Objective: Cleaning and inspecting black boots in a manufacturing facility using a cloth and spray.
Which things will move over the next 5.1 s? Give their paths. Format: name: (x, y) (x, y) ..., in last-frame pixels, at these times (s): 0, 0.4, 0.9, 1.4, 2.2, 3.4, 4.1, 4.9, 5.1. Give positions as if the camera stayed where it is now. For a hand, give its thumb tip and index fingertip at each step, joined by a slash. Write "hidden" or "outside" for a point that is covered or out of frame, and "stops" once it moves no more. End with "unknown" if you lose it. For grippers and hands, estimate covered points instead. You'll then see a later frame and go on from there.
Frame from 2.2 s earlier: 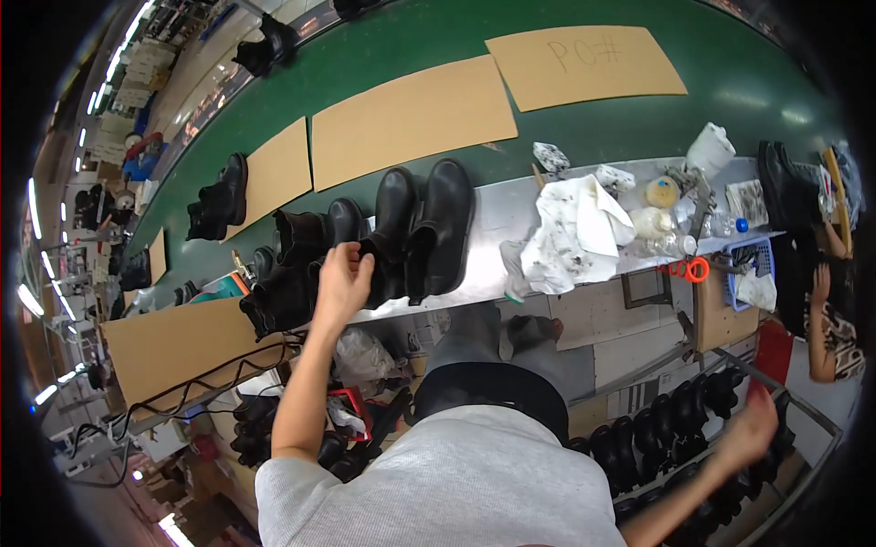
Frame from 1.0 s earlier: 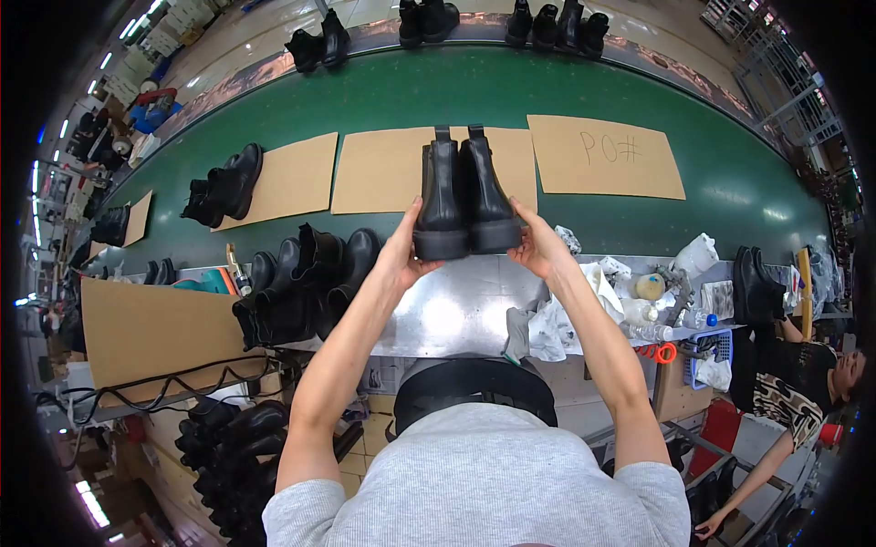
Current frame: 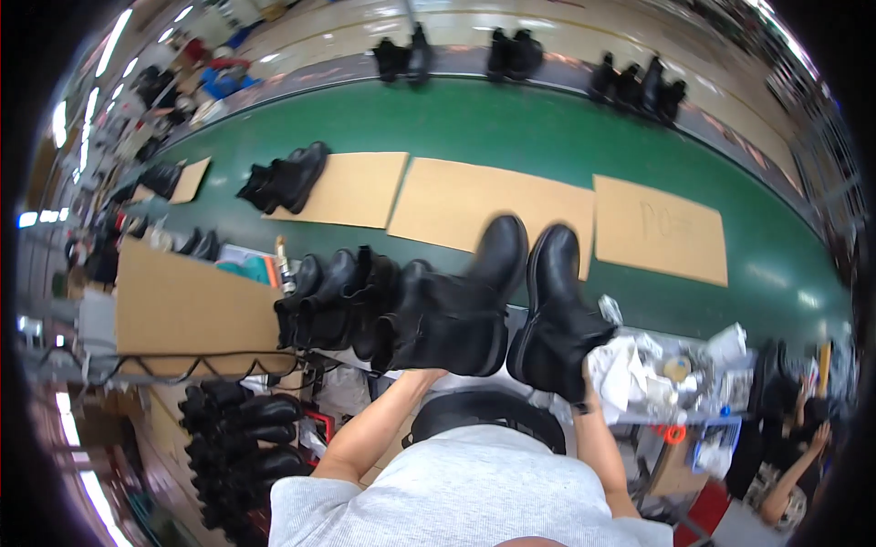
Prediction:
black ankle boot: (458, 304) (457, 303) (420, 178) (317, 163) hidden (321, 165) stops
black ankle boot: (554, 317) (504, 314) (461, 199) (345, 167) hidden (340, 173) stops
black ankle boot: hidden hidden hidden hidden hidden (614, 520) (463, 311) (505, 274) (510, 276)
black ankle boot: hidden hidden hidden hidden hidden (624, 539) (511, 349) (550, 284) (555, 283)
left hand: (446, 314)/(463, 306) (487, 351)/(466, 332) (413, 218)/(407, 214) (330, 184)/(322, 170) (500, 258)/(520, 240) (578, 406)/(600, 375) (438, 305)/(453, 311) (479, 281)/(490, 295) (482, 281)/(493, 294)
right hand: (560, 320)/(541, 314) (530, 331)/(519, 334) (563, 287)/(556, 280) (552, 342)/(551, 336) (517, 462)/(525, 467) outside (524, 350)/(532, 351) (576, 301)/(551, 310) (580, 301)/(553, 310)

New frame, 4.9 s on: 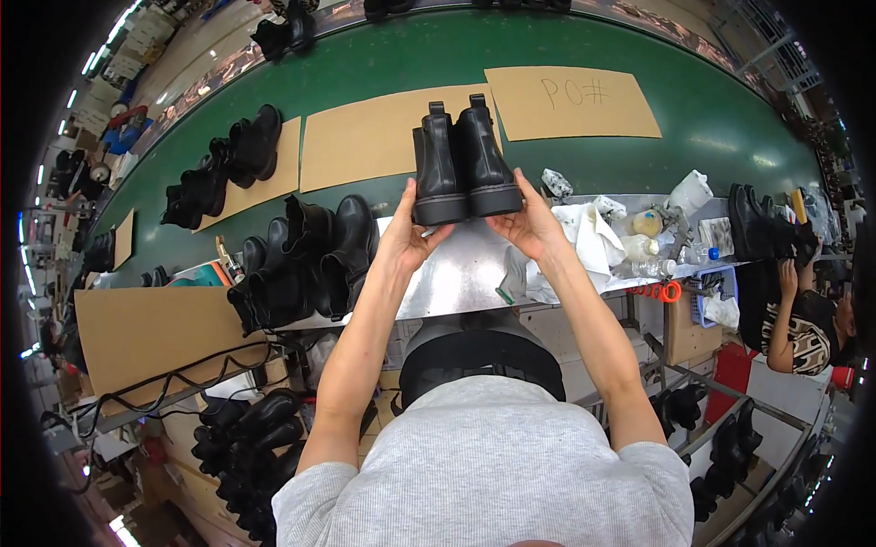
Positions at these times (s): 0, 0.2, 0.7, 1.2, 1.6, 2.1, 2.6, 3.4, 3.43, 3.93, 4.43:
black ankle boot: (438, 167) (443, 166) (447, 166) (440, 173) (451, 173) (439, 155) (446, 162) (448, 184) (447, 185) (442, 277) (428, 278)
black ankle boot: (486, 161) (490, 160) (498, 161) (499, 174) (481, 222) stops
white cloth with yellow stain: (597, 239) (597, 239) (597, 239) (597, 239) (597, 239) (597, 239) (597, 239) (597, 239) (597, 239) (600, 238) (534, 209)
left hand: (412, 179)/(431, 194) (414, 177)/(433, 192) (418, 173)/(438, 193) (438, 193)/(442, 195) (436, 197)/(400, 187) (438, 194)/(408, 184) (466, 198)/(428, 183) (443, 191)/(422, 179) (442, 193)/(421, 179) (419, 308)/(402, 300) (413, 321)/(397, 295)
right hand: (519, 172)/(497, 189) (522, 171)/(499, 188) (526, 173)/(502, 187) (522, 187)/(499, 192) (483, 218)/(484, 206) (474, 211)/(478, 207) (490, 216)/(499, 214) (472, 218)/(468, 200) (470, 217)/(467, 205) (577, 214)/(590, 200) (590, 256)/(591, 250)

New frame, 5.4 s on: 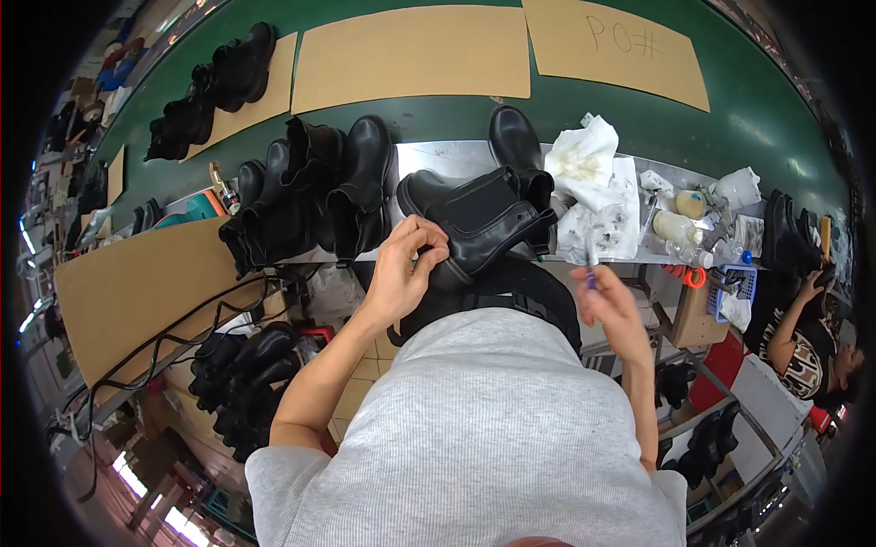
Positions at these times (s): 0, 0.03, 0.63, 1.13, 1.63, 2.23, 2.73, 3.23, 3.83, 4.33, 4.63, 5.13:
black ankle boot: (472, 223) (472, 223) (470, 223) (470, 222) (471, 224) (458, 201) (437, 65) (419, 76) (441, 128) (451, 138) (439, 140) (422, 194)
white cloth with dark smudges: (600, 227) (600, 227) (600, 227) (600, 227) (600, 227) (600, 227) (600, 227) (600, 227) (611, 212) (623, 219) (645, 282) (656, 290)
purple thread snips: (591, 267) (577, 280) (489, 271) (484, 273) (609, 225) (644, 200) (634, 216) stops
left hand: (441, 253)/(439, 252) (442, 252)/(439, 252) (445, 251)/(443, 250) (444, 254)/(441, 252) (396, 217)/(414, 230) (412, 184)/(446, 188) (373, 81)/(413, 72) (362, 92)/(398, 79) (388, 137)/(422, 133) (399, 144)/(434, 141) (386, 150)/(424, 145) (375, 162)/(405, 164)
right hand: (586, 304)/(580, 280) (565, 302)/(561, 283) (492, 295)/(518, 287) (490, 294)/(518, 290) (595, 233)/(591, 246) (636, 218)/(646, 208) (592, 197)/(600, 204) (640, 230)/(636, 219) (604, 249)/(610, 225) (612, 242)/(622, 227) (642, 289)/(639, 291) (684, 267)/(687, 255)

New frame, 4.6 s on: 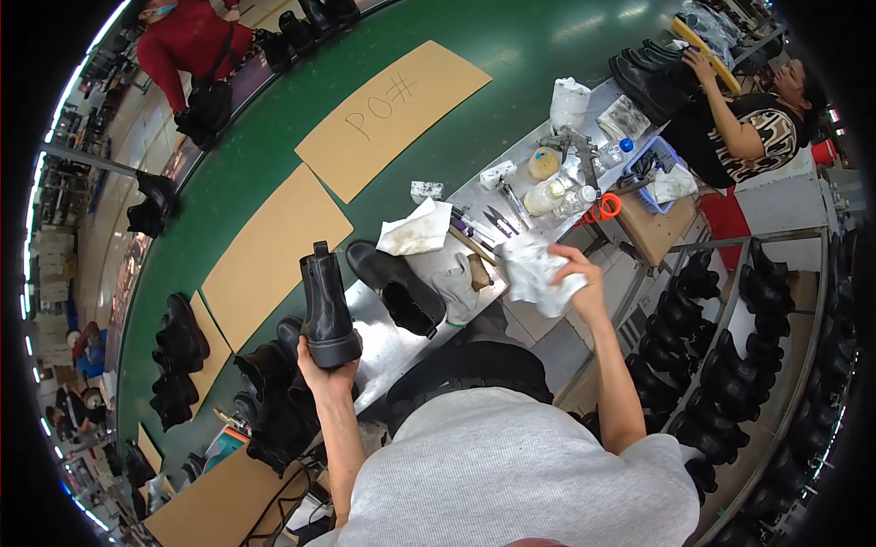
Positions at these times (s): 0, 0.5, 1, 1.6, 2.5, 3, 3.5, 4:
black ankle boot: (327, 308) (337, 354) (370, 366) (368, 373) (364, 371) (366, 373) (369, 372) (380, 375)
white cloth with dark smudges: (538, 273) (572, 259) (610, 214) (421, 391) (423, 392) (428, 399) (429, 406) (483, 259)
left hand: (301, 340)/(321, 318) (294, 357)/(313, 344) (325, 355)/(346, 354) (343, 357)/(335, 344) (350, 360)/(335, 340) (353, 361)/(336, 339) (355, 364)/(341, 338) (344, 374)/(334, 351)
right hand: (555, 273)/(553, 277) (584, 214)/(580, 201) (599, 184)/(597, 178) (378, 393)/(381, 376) (379, 389)/(389, 377) (382, 394)/(389, 378) (386, 403)/(376, 370) (481, 221)/(469, 197)

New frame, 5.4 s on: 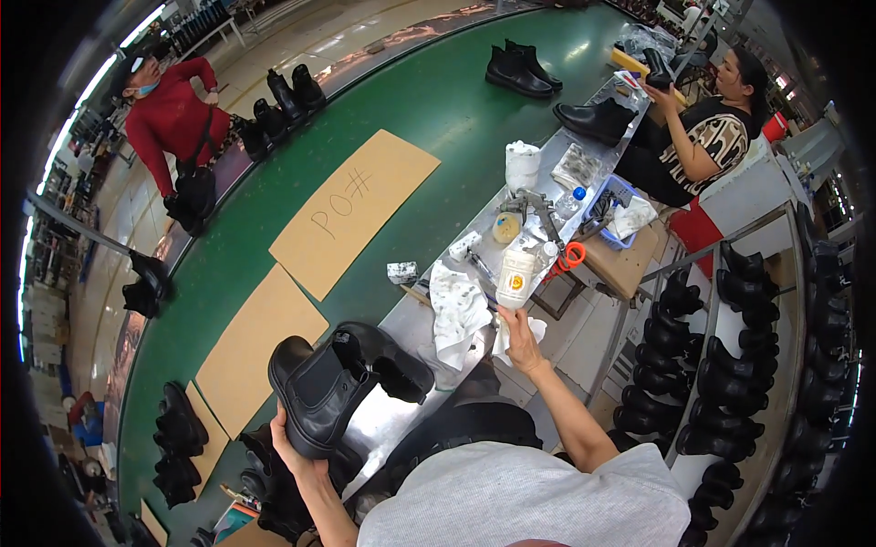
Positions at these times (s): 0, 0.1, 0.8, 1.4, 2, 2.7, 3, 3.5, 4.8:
black ankle boot: (318, 394) (312, 396) (283, 372) (266, 377) (253, 382) (255, 377) (242, 397) (292, 428) (279, 403)
black ankle boot: (391, 364) (391, 364) (391, 364) (391, 364) (391, 364) (391, 364) (391, 364) (371, 366) (332, 342)
white cloth with yellow stain: (517, 339) (511, 337) (397, 388) (380, 388) (385, 387) (414, 395) (443, 317) (473, 261) (473, 261)
cream-colored plastic bottle: (517, 275) (506, 271) (511, 255) stops
left hand: (280, 414)/(288, 389) (277, 416)/(286, 391) (287, 389)/(274, 370) (295, 389)/(264, 383) (302, 393)/(253, 396) (274, 397)/(253, 376) (242, 405)/(270, 370) (303, 417)/(311, 396) (312, 382)/(287, 388)
right hand: (513, 337)/(499, 308) (507, 334)/(495, 301) (367, 371)/(353, 348) (346, 371)/(339, 358) (352, 367)/(342, 364) (391, 400)/(375, 372) (446, 290)/(423, 289) (362, 347)/(386, 332) (341, 318)/(350, 277)

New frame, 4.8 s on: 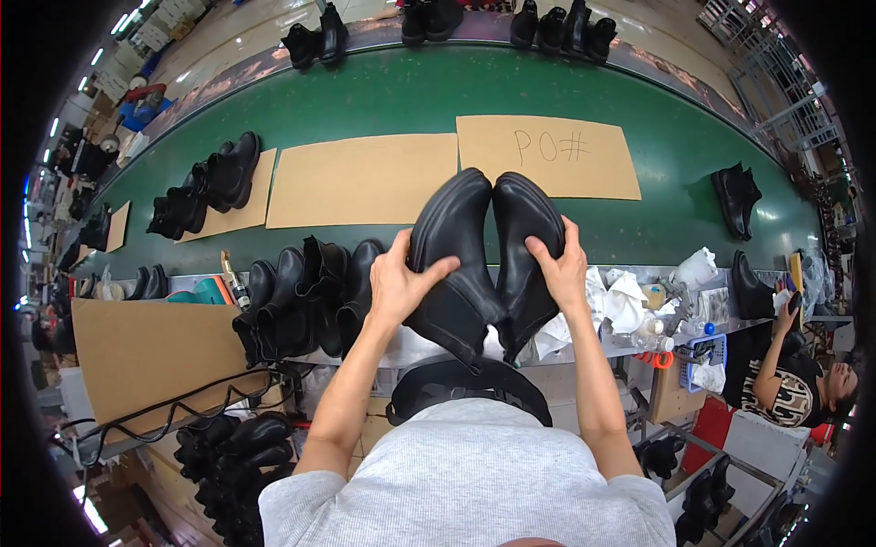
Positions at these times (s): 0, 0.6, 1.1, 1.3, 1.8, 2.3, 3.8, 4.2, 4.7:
black ankle boot: (452, 267) (452, 217) (443, 288) (430, 296) (447, 300) stops
black ankle boot: (527, 260) (494, 208) (510, 275) (526, 270) (533, 272) (484, 266) (494, 255) (498, 310) (510, 335)
white cloth with dark smudges: (578, 312) (578, 312) (578, 312) (578, 312) (578, 312) (574, 311) (606, 396) (599, 385) (645, 378)
left hand: (452, 262)/(416, 241) (421, 216)/(451, 229) (418, 285)/(437, 283) (402, 290)/(409, 282) (399, 279)/(383, 266) (454, 259)/(487, 264) (483, 249)/(463, 233) (484, 294)/(467, 282) (491, 314)/(470, 301)
right hand: (529, 241)/(559, 218) (513, 209)/(494, 218) (528, 280)/(502, 274) (537, 279)/(511, 268) (556, 274)/(521, 265) (595, 288)/(603, 282) (653, 360)/(656, 351) (634, 364)/(647, 351) (672, 338)/(672, 328)

